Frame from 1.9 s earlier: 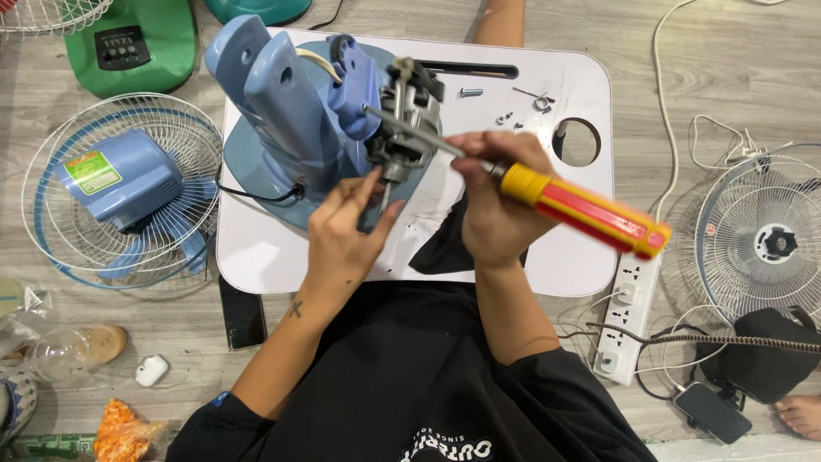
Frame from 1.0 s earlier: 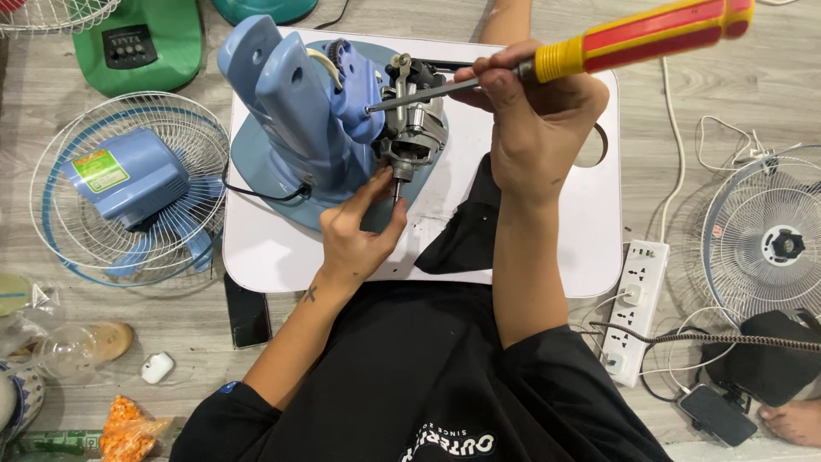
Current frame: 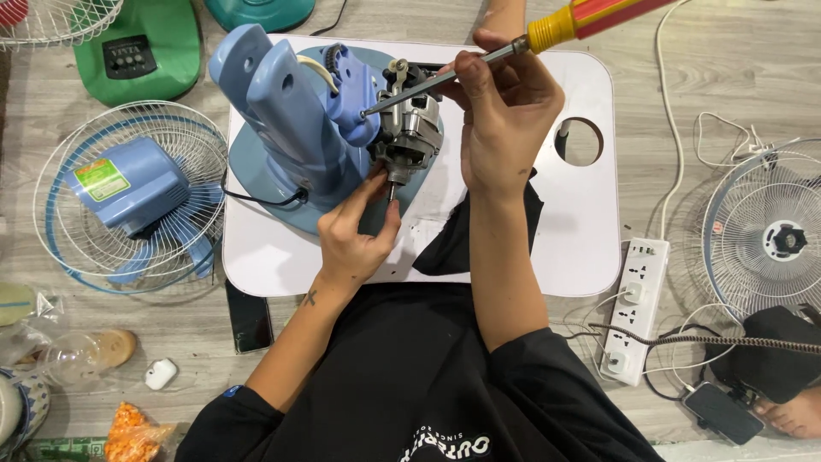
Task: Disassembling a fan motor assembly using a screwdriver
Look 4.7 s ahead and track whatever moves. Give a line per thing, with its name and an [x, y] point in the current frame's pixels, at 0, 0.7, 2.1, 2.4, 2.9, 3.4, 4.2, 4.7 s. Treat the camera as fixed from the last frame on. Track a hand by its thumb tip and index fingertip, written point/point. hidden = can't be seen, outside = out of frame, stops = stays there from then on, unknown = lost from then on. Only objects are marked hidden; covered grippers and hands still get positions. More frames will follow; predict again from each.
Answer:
red and yellow screwdriver: [545, 33] [555, 37] [732, 69] [734, 86] [600, 126] [566, 132] [430, 203] [430, 203]
metal fan motor: [408, 126] [411, 127] [410, 157] [410, 157] [410, 157] [410, 157] [410, 157] [401, 161]
blue plastic motor bracket: [353, 95] [353, 95] [353, 95] [353, 95] [353, 95] [353, 95] [391, 106] [367, 117]
small silver screw: [363, 114] [368, 116] [365, 128] hidden hidden hidden [483, 144] [483, 144]
left hand: [392, 206]/[379, 175] [394, 207]/[381, 175] [356, 134]/[350, 121] [357, 129]/[349, 113] [383, 147]/[380, 147] [511, 153]/[514, 147] [389, 119]/[376, 46] [361, 106]/[346, 72]
right hand: [466, 67]/[480, 36] [468, 78]/[482, 42] [603, 74]/[644, 48] [609, 101]/[643, 71] [564, 169]/[564, 152] [550, 178]/[549, 162] [495, 168]/[497, 146] [396, 162]/[396, 120]

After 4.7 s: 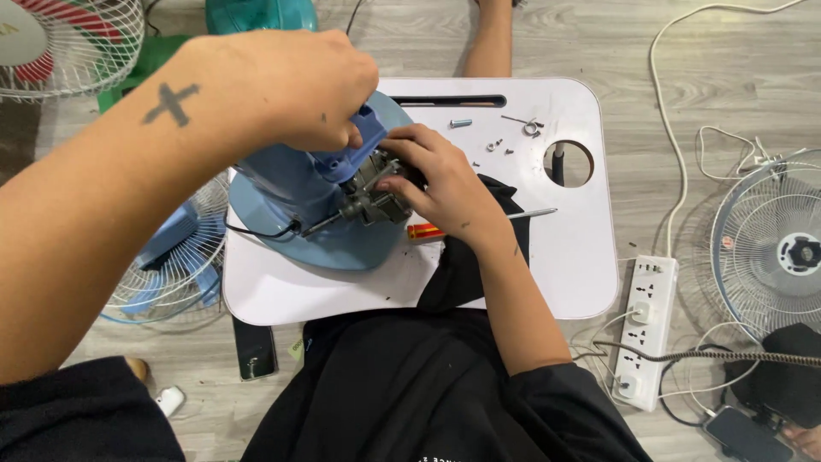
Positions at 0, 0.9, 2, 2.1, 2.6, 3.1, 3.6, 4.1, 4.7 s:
metal fan motor: [382, 186] [382, 156] [379, 154] [382, 150] [377, 177] [387, 175] [397, 151] [394, 137] [394, 137]
blue plastic motor bracket: [351, 144] [345, 122] hidden hidden [367, 157] [348, 130] stops
left hand: [342, 135]/[328, 104] [347, 117]/[323, 110] unknown
right hand: [380, 186]/[378, 146] [355, 191]/[357, 151] [381, 176]/[370, 156] [395, 180]/[374, 162] [412, 201]/[398, 155] [426, 189]/[423, 156] [436, 183]/[435, 135] [430, 268]/[425, 251] [417, 262]/[411, 259]

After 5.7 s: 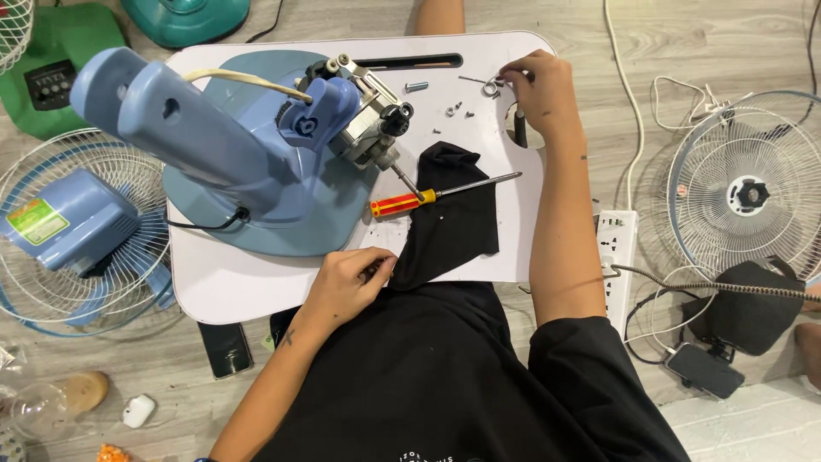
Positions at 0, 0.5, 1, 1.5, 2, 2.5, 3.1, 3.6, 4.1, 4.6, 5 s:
red and yellow screwdriver: [436, 194] [436, 194] [436, 194] [436, 194] [436, 194] [436, 194] [436, 194] [441, 195] [515, 142] [540, 132] [549, 120]
metal fan motor: [369, 118] [369, 118] [362, 125] [370, 121] [370, 122] [373, 124] [376, 151] [379, 147] [378, 150] stops
blue plastic motor bracket: [319, 113] [319, 113] [319, 113] [310, 105] [297, 91] [330, 122] [332, 140] [332, 143] [327, 149] stops
left hand: [391, 263]/[394, 259] [383, 268]/[386, 266] [328, 213]/[274, 160] [290, 138]/[275, 107] [266, 115]/[275, 109] [389, 192]/[293, 149] [404, 189]/[382, 167] [406, 188]/[381, 161] [409, 203]/[385, 169] [398, 200]/[383, 179] [385, 202]/[369, 183]
right hand: [506, 75]/[502, 73] [518, 70]/[513, 55] [382, 138]/[382, 105] [390, 137]/[392, 107] [392, 141]/[393, 107] [387, 159]/[397, 138] [426, 202]/[430, 177] [426, 205]/[427, 187] [510, 144]/[512, 128] [538, 146]/[588, 77] [560, 123]/[640, 73]

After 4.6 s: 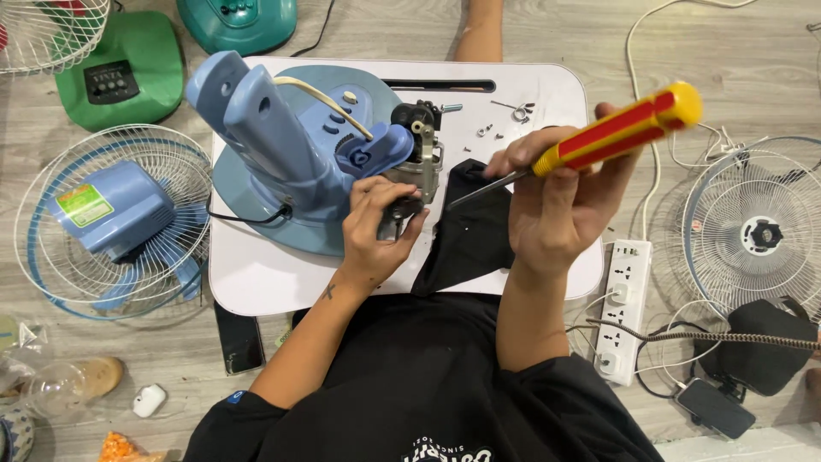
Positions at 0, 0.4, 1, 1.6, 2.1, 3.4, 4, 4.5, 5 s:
red and yellow screwdriver: [564, 154] [572, 145] [524, 178] [483, 157] [477, 151] [475, 152] [478, 160] [480, 127] [506, 105]
left hand: [422, 209]/[411, 187] [410, 209]/[398, 189] [431, 206]/[434, 184] [426, 206]/[431, 173] [419, 208]/[436, 183] [430, 208]/[430, 183] stops
right hand: [565, 165]/[615, 106] [585, 147]/[661, 107] [489, 164]/[633, 155] [433, 180]/[504, 167] [437, 165]/[502, 159] [453, 177]/[487, 121] [498, 185]/[483, 138] [425, 135]/[474, 82] [430, 118]/[523, 29]

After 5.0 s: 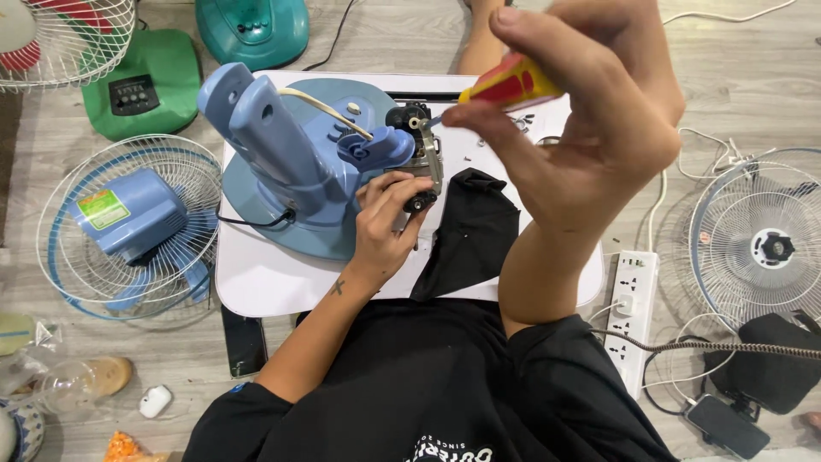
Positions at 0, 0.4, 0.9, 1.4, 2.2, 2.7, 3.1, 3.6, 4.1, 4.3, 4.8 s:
red and yellow screwdriver: [490, 92] [495, 127] [487, 123] [475, 130] [482, 129] [491, 110] [483, 144] [482, 118] [533, 82] [528, 92] [489, 105]
left hand: [429, 208]/[430, 182] [428, 210]/[431, 185] [425, 213]/[432, 186] [421, 212]/[430, 192] [422, 210]/[432, 189] [418, 213]/[433, 192] [421, 215]/[436, 192] [419, 222]/[435, 198] [418, 219]/[435, 197] [417, 221]/[432, 197] [420, 212]/[433, 189]
right hand: [425, 111]/[503, 24] [470, 148]/[530, 65] [440, 144]/[493, 93] [470, 151]/[467, 129] [479, 149]/[492, 138] [440, 154]/[514, 70] [475, 175]/[493, 156] [441, 150]/[508, 101] [541, 102]/outside [519, 123]/[599, 26] [518, 129]/[527, 58]

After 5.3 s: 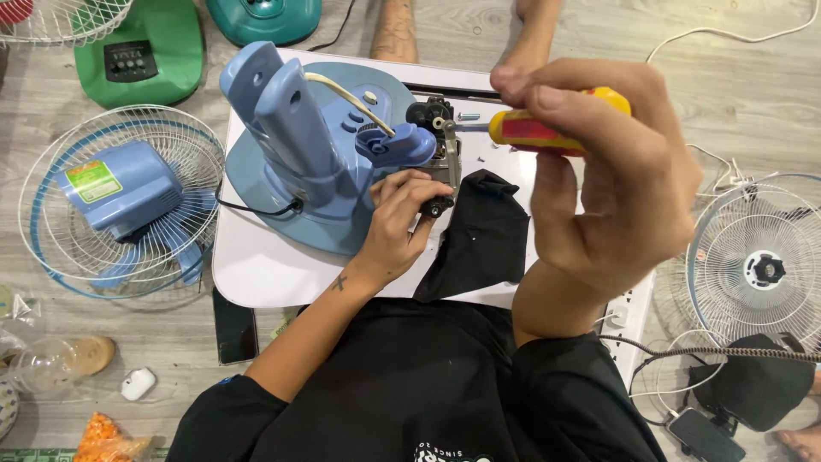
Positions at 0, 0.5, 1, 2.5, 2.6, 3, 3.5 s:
red and yellow screwdriver: [526, 128] [520, 149] [525, 106] [517, 46] [527, 45] [562, 57] [579, 63]
left hand: [430, 215]/[447, 192] [434, 213]/[445, 189] [412, 218]/[443, 176] [407, 65]/[412, 63] [411, 61]/[413, 54] [413, 43]/[420, 43] [475, 63]/[474, 55]
right hand: [521, 138]/[558, 95] [476, 152]/[483, 148] [512, 121]/[535, 66] outside/[732, 17] [745, 20]/[780, 31] [792, 42]/[761, 61] [808, 65]/[776, 86]

